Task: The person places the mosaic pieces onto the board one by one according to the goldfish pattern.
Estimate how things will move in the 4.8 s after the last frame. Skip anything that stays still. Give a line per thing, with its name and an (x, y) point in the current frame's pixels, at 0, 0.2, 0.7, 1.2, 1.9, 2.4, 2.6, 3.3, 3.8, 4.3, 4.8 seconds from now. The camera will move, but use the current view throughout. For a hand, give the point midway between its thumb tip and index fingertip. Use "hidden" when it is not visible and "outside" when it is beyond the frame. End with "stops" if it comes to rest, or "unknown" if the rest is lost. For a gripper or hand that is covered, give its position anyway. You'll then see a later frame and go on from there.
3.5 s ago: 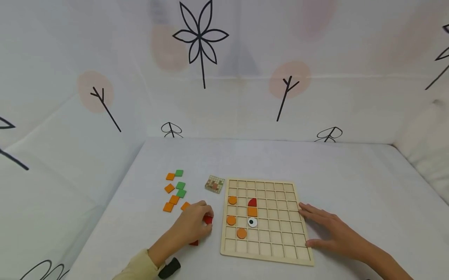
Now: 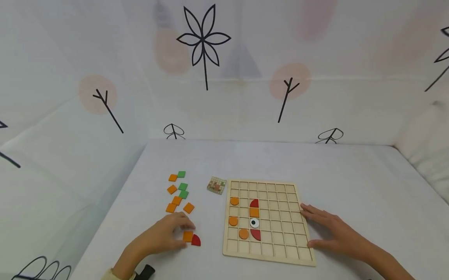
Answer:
orange square tile: (188, 236) (188, 236) (187, 233) (190, 229) (206, 222) (234, 224) (243, 225) (266, 233) stops
left hand: (198, 239) (196, 240) (194, 236) (196, 233) (215, 227) (244, 229) (254, 230) (277, 238) (276, 243) (276, 242) (255, 238)

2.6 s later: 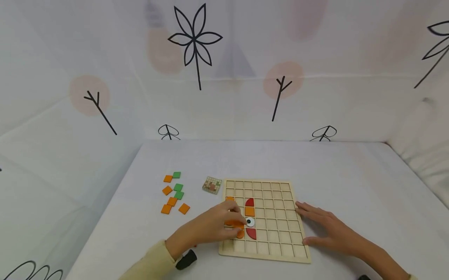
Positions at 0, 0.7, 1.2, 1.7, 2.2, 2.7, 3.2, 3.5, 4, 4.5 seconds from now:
orange square tile: (239, 224) (261, 232) stops
orange square tile: (184, 208) (184, 208) (184, 208) (184, 208) (184, 208) (184, 208) (184, 209) (184, 209) (183, 208) (197, 207)
left hand: (250, 229) (272, 236) (272, 241) (272, 240) (251, 237) (214, 232) (191, 216) (192, 212) (193, 211) (208, 209)

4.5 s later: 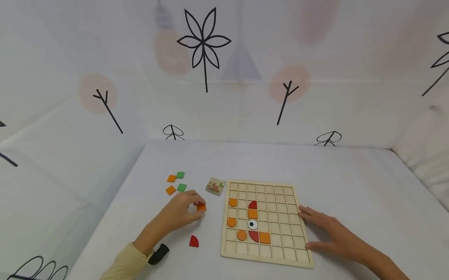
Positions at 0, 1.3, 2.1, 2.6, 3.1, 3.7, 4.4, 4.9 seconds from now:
orange square tile: (201, 208) (261, 223) (263, 224) stops
left hand: (211, 210) (271, 227) (274, 229) (273, 230) (274, 231) (273, 230) (213, 210) (180, 209)

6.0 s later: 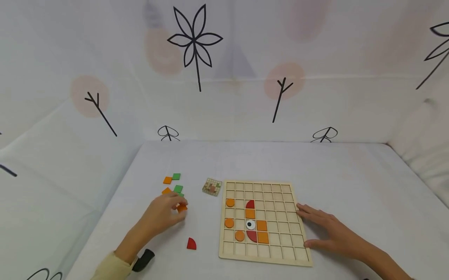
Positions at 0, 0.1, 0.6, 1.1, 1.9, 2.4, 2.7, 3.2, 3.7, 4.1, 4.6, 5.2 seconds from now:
orange square tile: (182, 208) (186, 207) (206, 210) (236, 219) (268, 233) (275, 239) stops
left hand: (191, 211) (195, 211) (217, 215) (247, 223) (279, 239) (284, 244) (286, 244) (273, 235) (238, 218) (207, 211) (182, 206) (179, 206)

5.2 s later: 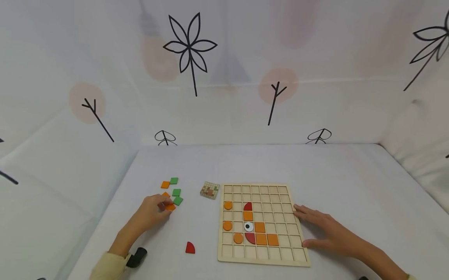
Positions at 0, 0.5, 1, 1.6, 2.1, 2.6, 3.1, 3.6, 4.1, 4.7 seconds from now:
orange square tile: (170, 207) (171, 211) (173, 211) (200, 209) (238, 214) (263, 222) (271, 226) stops
left hand: (177, 210) (178, 216) (180, 215) (208, 213) (247, 218) (273, 226) (280, 231) (279, 232) (262, 221) (214, 205)

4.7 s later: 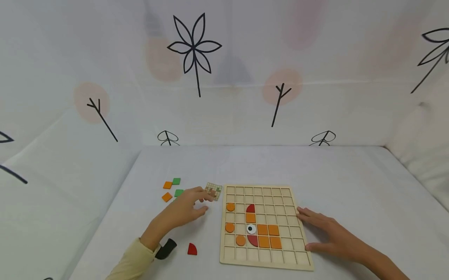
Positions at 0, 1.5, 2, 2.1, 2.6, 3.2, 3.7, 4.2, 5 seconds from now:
orange square tile: (167, 197) (164, 196) (169, 194) (172, 193) (198, 192) (224, 195) (245, 202) (258, 212) (262, 217)
left hand: (217, 206) (173, 198) (179, 198) (182, 198) (207, 198) (234, 201) (254, 208) (267, 217) (271, 222)

